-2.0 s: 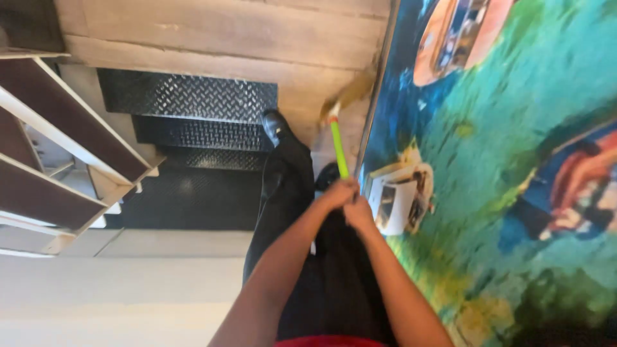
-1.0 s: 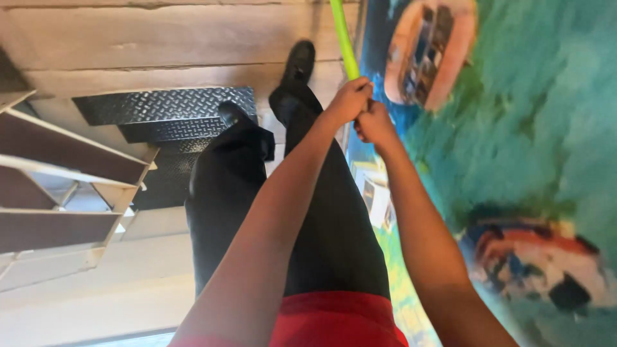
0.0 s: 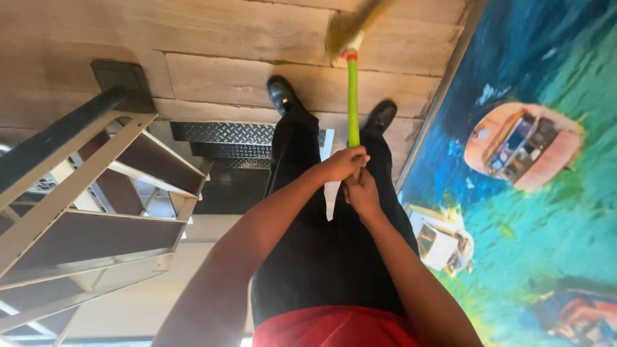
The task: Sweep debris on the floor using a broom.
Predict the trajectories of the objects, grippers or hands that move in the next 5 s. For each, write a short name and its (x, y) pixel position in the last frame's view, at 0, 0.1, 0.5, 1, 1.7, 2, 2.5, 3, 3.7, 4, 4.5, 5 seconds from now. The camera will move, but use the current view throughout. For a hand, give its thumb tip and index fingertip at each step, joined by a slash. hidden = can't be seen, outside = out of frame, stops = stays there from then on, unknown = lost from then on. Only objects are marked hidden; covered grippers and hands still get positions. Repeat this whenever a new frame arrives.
straw broom with green handle: (353, 87) (342, 81) (300, 47) (308, 47) (332, 20) (272, 33) (225, 46) (201, 44) (421, 61) (408, 49) outside hidden
left hand: (368, 158)/(363, 163) (357, 142)/(355, 146) (308, 94)/(310, 103) (345, 114)/(343, 120) (408, 37)/(401, 43) (352, 62)/(347, 66) (279, 105)/(281, 104) (232, 83)/(237, 86) (425, 151)/(415, 162) (387, 124)/(382, 131) (218, 86)/(229, 93) outside
right hand: (345, 173)/(347, 175) (336, 157)/(336, 160) (287, 118)/(285, 120) (328, 137)/(332, 132) (404, 71)/(413, 71) (346, 95)/(353, 93) (263, 132)/(266, 131) (217, 109)/(221, 110) (403, 178)/(411, 174) (374, 144)/(382, 143) (205, 103)/(205, 113) outside

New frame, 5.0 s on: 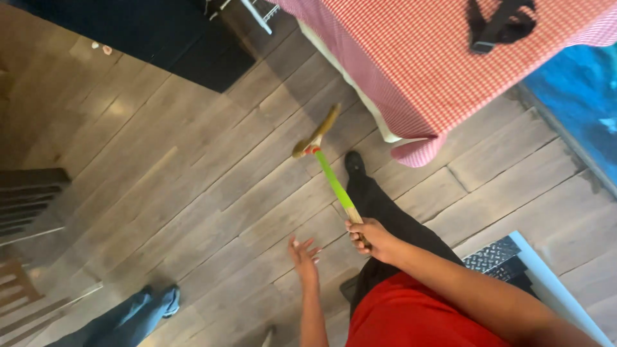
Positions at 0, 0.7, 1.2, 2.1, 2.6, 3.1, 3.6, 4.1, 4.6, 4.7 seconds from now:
straw broom with green handle: (326, 168) (247, 93) (254, 21) (281, 95) (225, 92) (255, 77) (263, 36) (286, 131) (296, 152) (292, 180)
left hand: (296, 243)/(292, 235) (264, 138)/(259, 130) (252, 76)/(259, 68) (261, 135)/(265, 128) (212, 132)/(218, 123) (222, 108)/(229, 100) (225, 37)/(238, 34) (234, 100)/(241, 97) (237, 117)/(243, 112) (236, 127)/(242, 124)
right hand: (349, 228)/(349, 226) (263, 153)/(262, 152) (221, 83)/(227, 84) (222, 145)/(225, 138) (182, 146)/(182, 145) (191, 102)/(200, 101) (222, 50)/(234, 54) (235, 113)/(246, 125) (252, 149)/(261, 158) (247, 165)/(256, 173)

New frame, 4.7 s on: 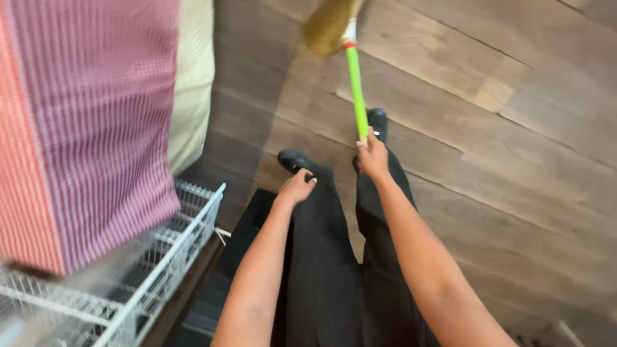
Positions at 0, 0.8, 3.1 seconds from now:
straw broom with green handle: (353, 66) (381, 58) (427, 142)
left hand: (316, 180)/(309, 174) (338, 139)/(332, 137) unknown
right hand: (358, 144)/(367, 126) (375, 133)/(378, 119) (379, 178)/(379, 179)

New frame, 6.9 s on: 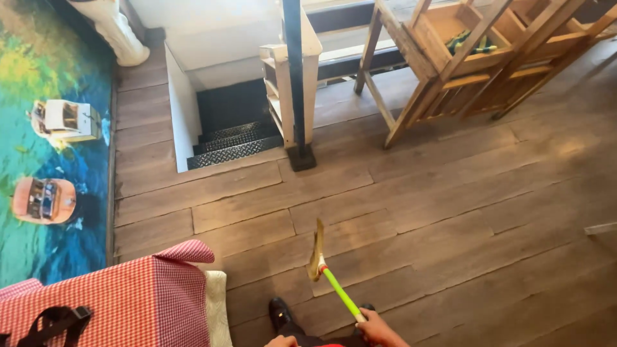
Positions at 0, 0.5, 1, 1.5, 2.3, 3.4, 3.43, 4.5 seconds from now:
straw broom with green handle: (330, 278) (327, 266) (298, 250) (368, 226) (333, 183) (221, 164) (216, 162) (387, 224)
left hand: (299, 346)/(299, 343) (298, 320)/(290, 319) (302, 261)/(299, 265) (372, 227)/(372, 227) (312, 227)/(318, 225) (260, 188)/(263, 182) (257, 187)/(258, 181) (297, 196)/(297, 196)
right hand: (355, 325)/(351, 313) (345, 316)/(346, 302) (316, 289)/(314, 285) (355, 263)/(358, 264) (312, 232)/(321, 222) (282, 188)/(278, 183) (276, 187)/(272, 181) (369, 253)/(379, 255)

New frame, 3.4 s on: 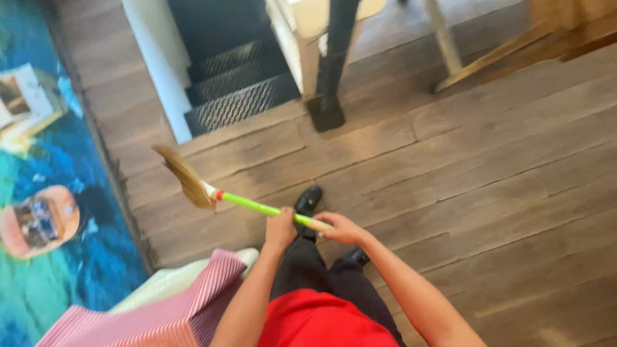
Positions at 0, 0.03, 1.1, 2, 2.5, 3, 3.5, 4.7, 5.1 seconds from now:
straw broom with green handle: (237, 200) (231, 198) (434, 228) (345, 225) (277, 189) (314, 162) (350, 163) (432, 217) (358, 206)
left hand: (290, 223)/(292, 214) (286, 220)/(286, 211) (334, 225)/(334, 221) (368, 279)/(376, 263) (332, 248)/(334, 235) (330, 221)/(335, 207) (359, 219)/(364, 207) (377, 230)/(376, 230) (338, 239)/(322, 246)
right hand: (319, 235)/(312, 221) (312, 231)/(305, 218) (411, 264)/(422, 265) (376, 299)/(378, 279) (347, 271)/(338, 266) (333, 240)/(329, 232) (365, 229)/(362, 230) (390, 252)/(388, 251) (338, 224)/(331, 229)

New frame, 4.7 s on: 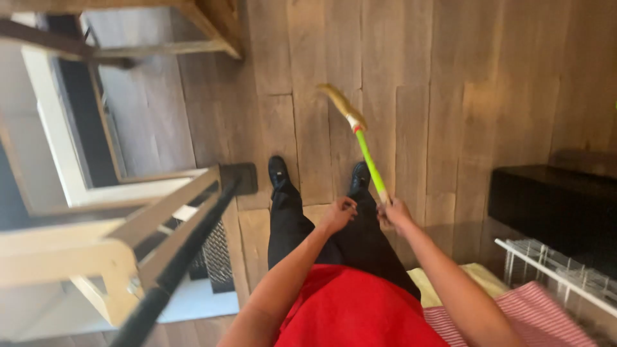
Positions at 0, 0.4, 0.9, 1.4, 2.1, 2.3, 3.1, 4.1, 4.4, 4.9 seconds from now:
straw broom with green handle: (362, 143) (328, 208) (338, 159) (336, 218) (354, 179) (343, 186) (323, 160) (443, 252) (420, 245) (361, 159)
left hand: (356, 206)/(356, 204) (353, 244)/(354, 259) (345, 209)/(348, 215) (379, 254)/(382, 262) (321, 238)/(321, 236) (319, 235)/(320, 235) (275, 206)/(280, 206) (411, 291)/(406, 294) (397, 274)/(394, 280) (364, 200)/(357, 205)
right hand: (381, 203)/(379, 202) (338, 246)/(341, 249) (344, 211)/(349, 201) (375, 260)/(373, 247) (356, 230)/(362, 216) (339, 249)/(350, 235) (319, 212)/(325, 207) (408, 299)/(406, 301) (401, 285)/(397, 289) (356, 200)/(355, 206)

